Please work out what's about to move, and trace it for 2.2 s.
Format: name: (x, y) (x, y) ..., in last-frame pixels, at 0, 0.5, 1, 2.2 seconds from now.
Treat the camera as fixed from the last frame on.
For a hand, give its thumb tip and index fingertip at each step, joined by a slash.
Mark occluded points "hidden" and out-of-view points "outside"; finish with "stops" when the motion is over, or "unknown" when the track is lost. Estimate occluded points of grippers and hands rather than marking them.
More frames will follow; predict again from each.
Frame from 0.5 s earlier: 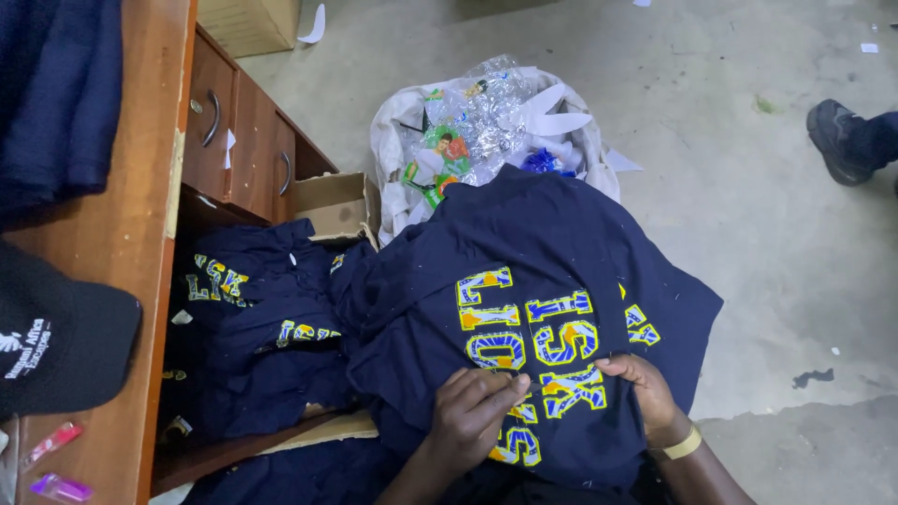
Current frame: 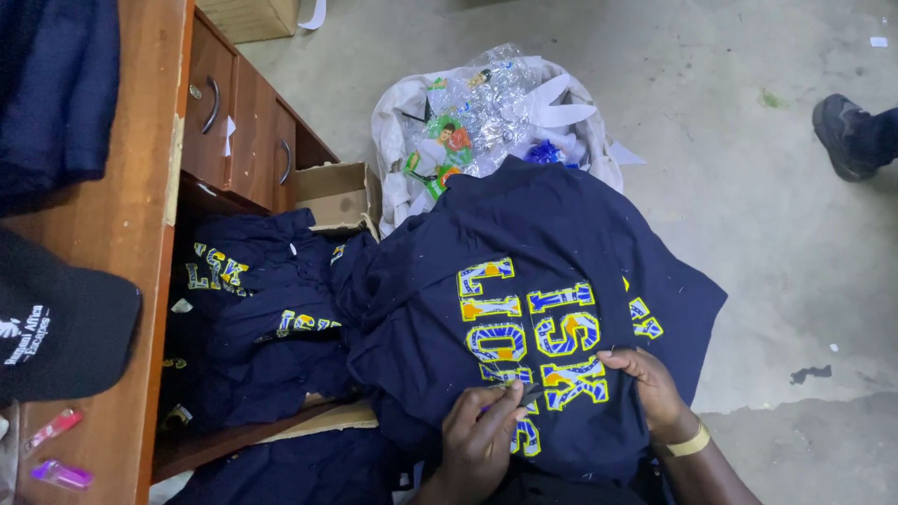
small thread snips: (528, 396) (536, 399) (545, 388) (530, 356)
left hand: (519, 408)/(517, 385) (527, 404)/(528, 392) (522, 404)/(536, 390) (525, 374)/(524, 349)
right hand: (605, 352)/(590, 349) (600, 350)/(576, 343) (602, 380)/(596, 361) (602, 379)/(576, 328)

